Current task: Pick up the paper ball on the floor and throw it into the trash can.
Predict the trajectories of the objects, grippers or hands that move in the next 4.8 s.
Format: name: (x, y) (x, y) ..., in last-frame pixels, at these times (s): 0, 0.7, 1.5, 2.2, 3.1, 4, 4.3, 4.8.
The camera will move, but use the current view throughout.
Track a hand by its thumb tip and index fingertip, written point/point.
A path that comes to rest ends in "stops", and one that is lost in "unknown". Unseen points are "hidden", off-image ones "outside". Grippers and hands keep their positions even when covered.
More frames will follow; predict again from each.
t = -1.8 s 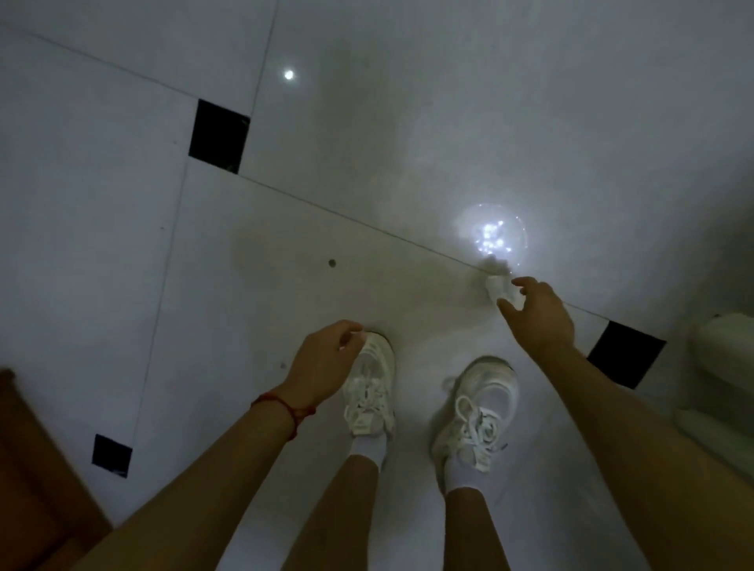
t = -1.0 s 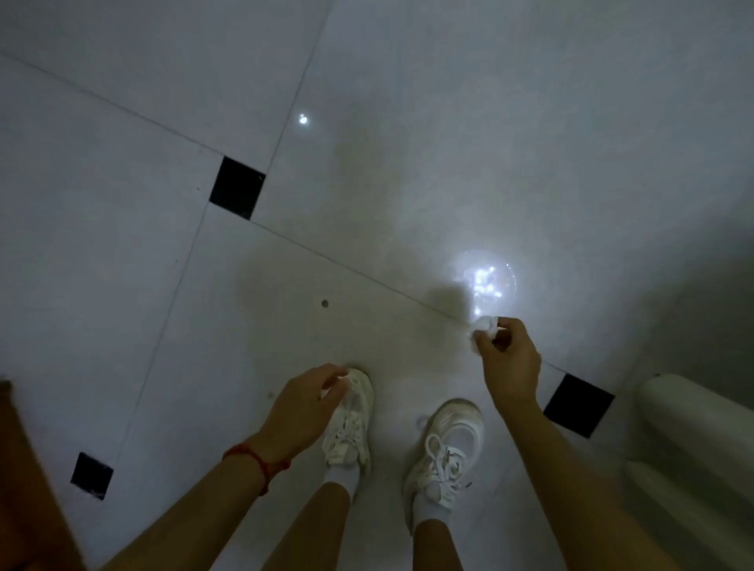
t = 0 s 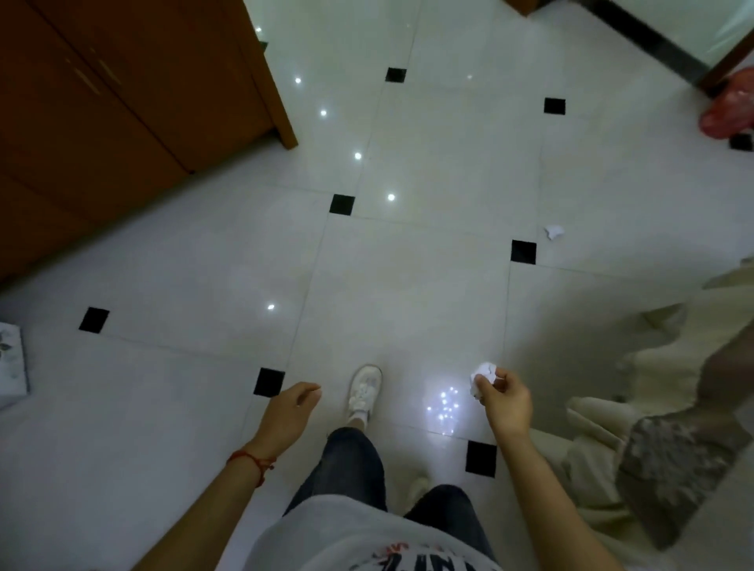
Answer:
large crumpled white paper ball: (483, 378) (558, 302) (682, 168) (628, 215) (586, 247) outside outside outside
crumpled white paper ball: (554, 232) (554, 232) (554, 232) (554, 232) (558, 226) (742, 3) outside outside
left hand: (319, 390)/(321, 385) (460, 167)/(459, 179) (587, 59)/(582, 70) (603, 168)/(599, 171) (562, 225)/(559, 225) (752, 4)/(742, 3) outside outside
right hand: (477, 376)/(487, 371) (556, 292)/(557, 297) (689, 146)/(684, 159) (634, 202)/(638, 205) (589, 236)/(592, 236) outside outside outside

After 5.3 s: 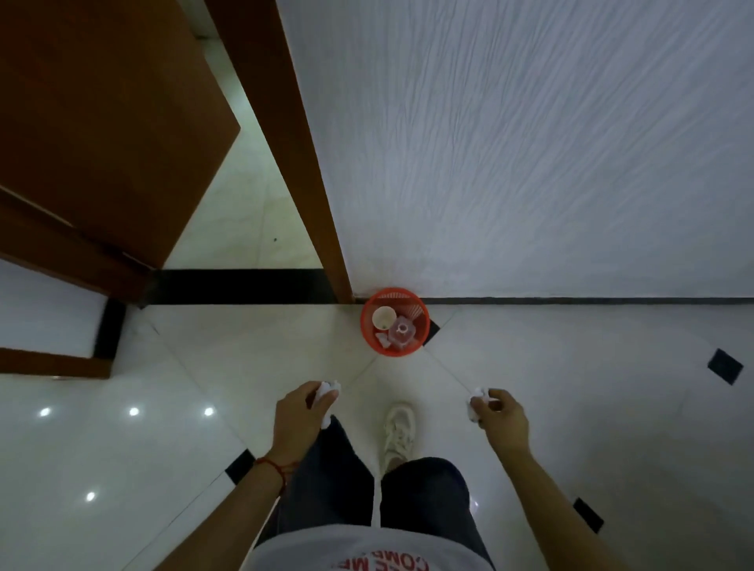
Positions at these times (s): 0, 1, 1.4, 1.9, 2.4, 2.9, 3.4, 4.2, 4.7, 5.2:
large crumpled white paper ball: (478, 404) (413, 329) (408, 312) (408, 312) hidden hidden hidden hidden hidden hidden
crumpled white paper ball: (326, 394) (380, 323) (387, 312) (387, 312) hidden hidden hidden hidden hidden hidden
left hand: (336, 390)/(335, 398) (384, 316)/(381, 325) (382, 311)/(379, 312) (375, 330)/(373, 325) (553, 365)/(552, 374) (697, 393)/(679, 393) outside outside outside outside
right hand: (473, 395)/(476, 397) (409, 319)/(414, 322) (419, 320)/(423, 323) (479, 371)/(483, 373) (647, 547)/(632, 544) outside outside outside outside outside

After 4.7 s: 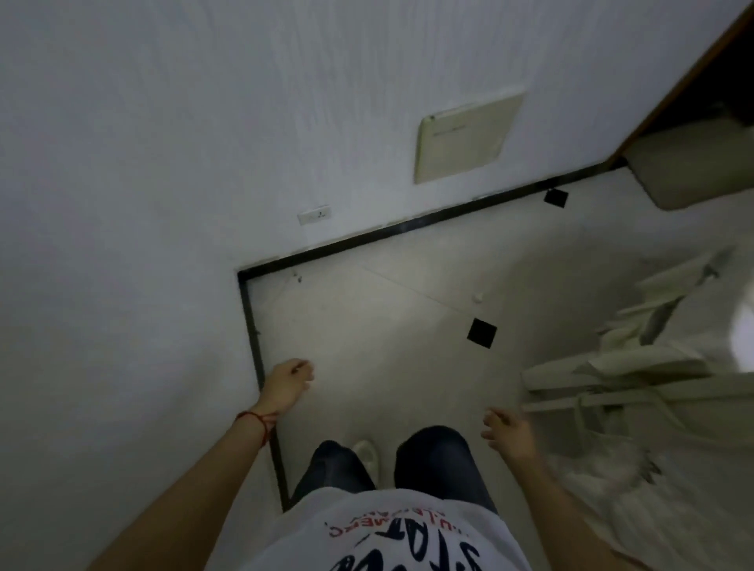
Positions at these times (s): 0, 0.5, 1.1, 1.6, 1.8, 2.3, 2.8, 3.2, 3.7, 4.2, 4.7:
small white paper ball: (477, 297) (477, 297) (477, 297) (477, 297) (477, 297) (488, 289) (501, 279) (565, 239) (639, 216) (713, 187) outside
left hand: (311, 364)/(315, 367) (399, 219)/(400, 227) (480, 140)/(476, 151) (495, 198)/(493, 204) (482, 228)/(480, 233) (459, 255)/(457, 259) (488, 233)/(489, 236) (529, 186)/(528, 192) (573, 147)/(569, 155) (681, 110)/(676, 119) (748, 133)/(738, 141)
right hand: (489, 417)/(487, 415) (525, 303)/(519, 308) (545, 234)/(540, 241) (506, 262)/(505, 267) (499, 275)/(499, 279) (474, 297)/(478, 294) (500, 276)/(501, 277) (563, 236)/(564, 240) (640, 211)/(632, 217) (711, 185)/(705, 188) outside

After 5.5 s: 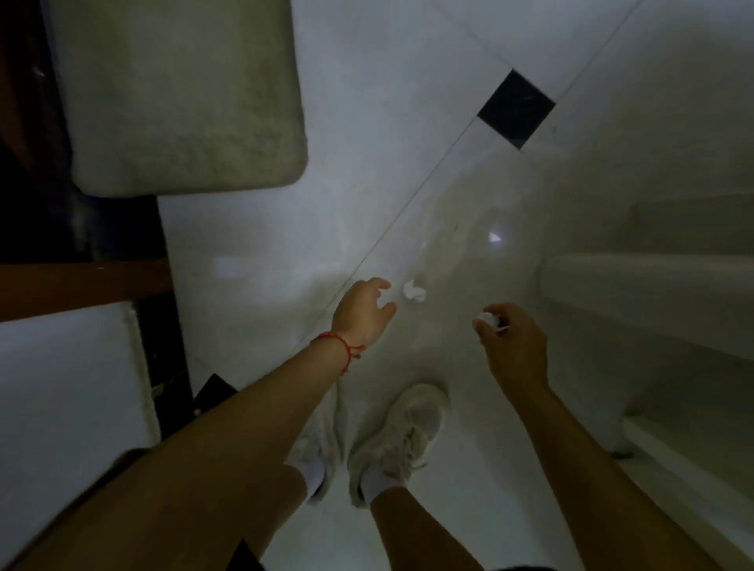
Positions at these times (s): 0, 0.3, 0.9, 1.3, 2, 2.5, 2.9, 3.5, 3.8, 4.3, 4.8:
small white paper ball: (488, 320) (463, 316) (436, 329) hidden hidden hidden hidden hidden hidden hidden hidden
small white paper ball: (413, 291) (415, 292) (347, 293) (48, 435) hidden hidden hidden hidden hidden hidden hidden
left hand: (396, 302)/(387, 286) (421, 295)/(412, 281) (354, 289)/(347, 286) (60, 437)/(52, 402) unknown
right hand: (479, 315)/(482, 313) (456, 311)/(459, 309) (427, 319)/(428, 317) outside unknown

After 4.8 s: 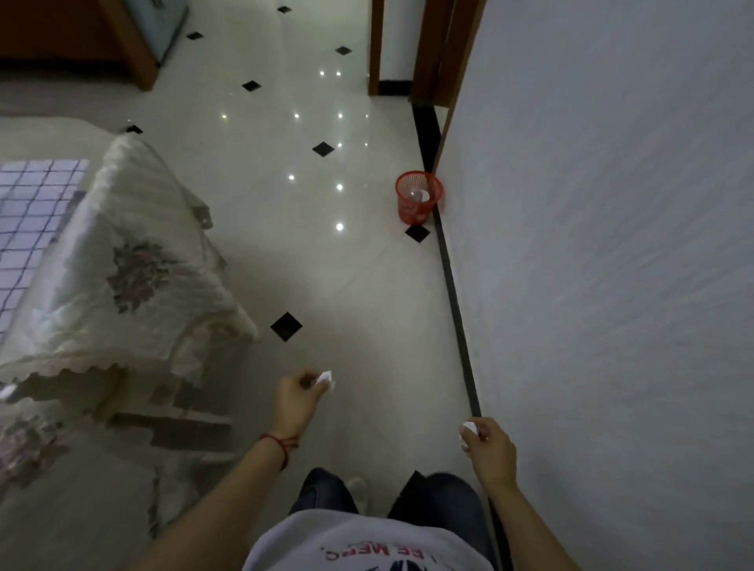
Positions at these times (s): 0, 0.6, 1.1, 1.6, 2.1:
small white paper ball: (469, 432) (468, 205) (452, 133) (452, 117) (439, 159)
small white paper ball: (324, 380) (358, 205) (368, 109) (404, 97) (412, 152)
left hand: (331, 375)/(329, 389) (361, 206)/(363, 206) (370, 110)/(372, 108) (406, 95)/(404, 98) (414, 149)/(411, 152)
right hand: (463, 427)/(463, 428) (465, 204)/(464, 202) (451, 131)/(449, 131) (451, 118)/(452, 115) (437, 158)/(438, 158)

